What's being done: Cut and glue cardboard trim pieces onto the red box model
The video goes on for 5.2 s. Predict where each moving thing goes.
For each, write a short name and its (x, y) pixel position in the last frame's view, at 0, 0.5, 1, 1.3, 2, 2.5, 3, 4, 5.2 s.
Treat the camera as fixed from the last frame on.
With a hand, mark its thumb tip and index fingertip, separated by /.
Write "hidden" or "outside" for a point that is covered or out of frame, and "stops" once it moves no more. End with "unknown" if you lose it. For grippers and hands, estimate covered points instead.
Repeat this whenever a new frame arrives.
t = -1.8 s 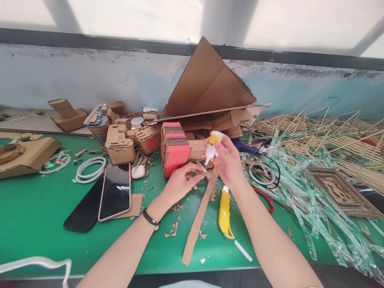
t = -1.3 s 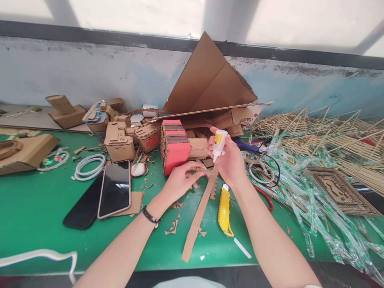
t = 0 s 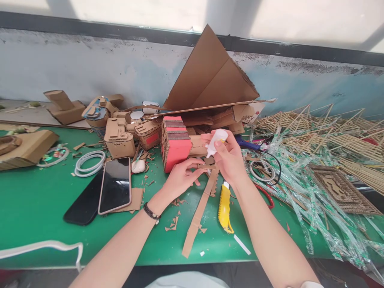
white glue bottle with yellow label: (217, 142) (215, 144) (210, 147) (210, 148) (211, 148) (225, 146) (220, 150) (217, 153) (217, 153)
right hand: (215, 140)/(213, 133) (213, 141)/(208, 138) (209, 143)/(202, 142) (209, 144)/(202, 144) (209, 144)/(203, 143) (216, 141)/(221, 143) (219, 139)/(212, 155) (211, 145)/(210, 160) (213, 147)/(208, 155)

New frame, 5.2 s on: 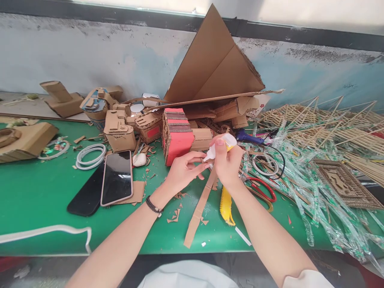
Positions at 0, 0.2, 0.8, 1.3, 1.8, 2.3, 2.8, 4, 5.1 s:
white glue bottle with yellow label: (220, 146) (220, 145) (220, 146) (220, 146) (224, 145) (226, 146) (230, 145) (223, 160) (218, 139)
right hand: (216, 139)/(210, 148) (217, 139)/(210, 148) (216, 139)/(209, 151) (217, 140)/(210, 149) (223, 138)/(214, 147) (223, 140)/(215, 148) (228, 140)/(218, 147) (205, 160)/(213, 153) (214, 145)/(218, 129)

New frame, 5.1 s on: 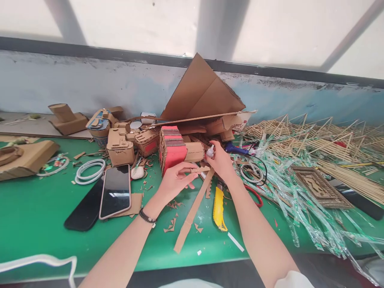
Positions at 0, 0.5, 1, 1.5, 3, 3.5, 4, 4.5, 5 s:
white glue bottle with yellow label: (211, 152) (211, 153) (213, 147) (210, 161) hidden hidden hidden hidden hidden
small notched cardboard trim piece: (200, 170) (201, 170) (200, 170) (200, 169) (185, 162) stops
left hand: (200, 174)/(198, 170) (199, 174)/(197, 169) (200, 174)/(198, 170) (200, 173)/(197, 169) (191, 166)/(186, 161) stops
right hand: (207, 157)/(210, 143) (209, 155)/(212, 140) (210, 149)/(213, 144) (210, 153)/(210, 151) (192, 177)/(181, 166) (191, 177)/(180, 165) (189, 175)/(180, 164) (192, 169)/(183, 160) (197, 165)/(188, 156)

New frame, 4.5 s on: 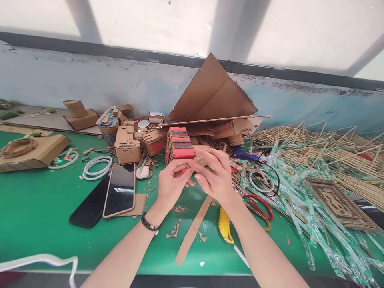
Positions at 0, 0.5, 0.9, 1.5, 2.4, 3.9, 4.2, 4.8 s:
small notched cardboard trim piece: (191, 163) (192, 163) (190, 164) (193, 163) (193, 162) (198, 160) (199, 161) (216, 147)
left hand: (196, 168)/(191, 162) (196, 168)/(191, 162) (197, 169)/(192, 164) (199, 168)/(193, 164) (197, 167)/(190, 161) (195, 170)/(190, 161) (196, 171)/(192, 163) (192, 173)/(183, 166)
right hand: (200, 173)/(191, 163) (206, 169)/(195, 159) (198, 177)/(189, 166) (201, 175)/(193, 163) (208, 170)/(203, 148) (203, 163)/(207, 140) (200, 167)/(206, 143) (216, 151)/(227, 130)

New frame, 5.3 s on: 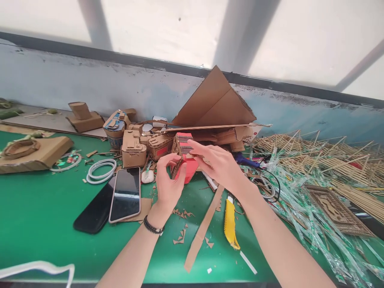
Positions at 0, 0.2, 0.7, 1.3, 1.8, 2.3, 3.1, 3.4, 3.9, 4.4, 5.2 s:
left hand: (185, 164)/(176, 156) (185, 164)/(175, 154) (185, 165)/(179, 155) (184, 165)/(181, 156) (183, 164)/(182, 156) (182, 164)/(180, 156) (183, 164)/(183, 157) (181, 163)/(185, 156) (182, 164)/(185, 157) (184, 170)/(185, 159) (147, 151)/(169, 118)
right hand: (197, 159)/(186, 141) (196, 160)/(184, 142) (196, 159)/(184, 144) (205, 164)/(204, 149) (205, 166)/(200, 154) (204, 165)/(200, 154) (199, 169)/(193, 157) (205, 168)/(203, 153) (204, 167)/(204, 149) (236, 163)/(210, 153) (179, 224)/(158, 194)

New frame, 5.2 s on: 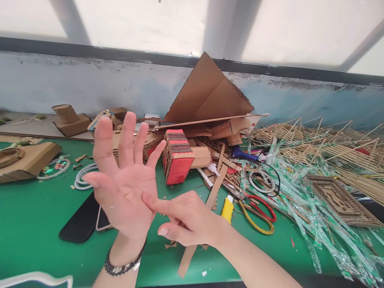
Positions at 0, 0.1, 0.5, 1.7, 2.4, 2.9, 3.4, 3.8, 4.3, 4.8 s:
left hand: (87, 162)/(121, 116) (87, 163)/(121, 113) (62, 129)/(125, 95) (189, 163)/(185, 166) (162, 168)/(167, 172) (152, 164)/(153, 162) (171, 170)/(176, 168) (172, 172)/(175, 173) (166, 170)/(166, 171) (170, 171)/(173, 174)
right hand: (159, 237)/(140, 202) (159, 234)/(140, 202) (179, 225)/(159, 195) (209, 172)/(177, 160) (211, 160)/(177, 158) (214, 158)/(180, 156) (206, 172)/(177, 164) (182, 194)/(174, 165) (197, 175)/(173, 165) (210, 163)/(177, 163)

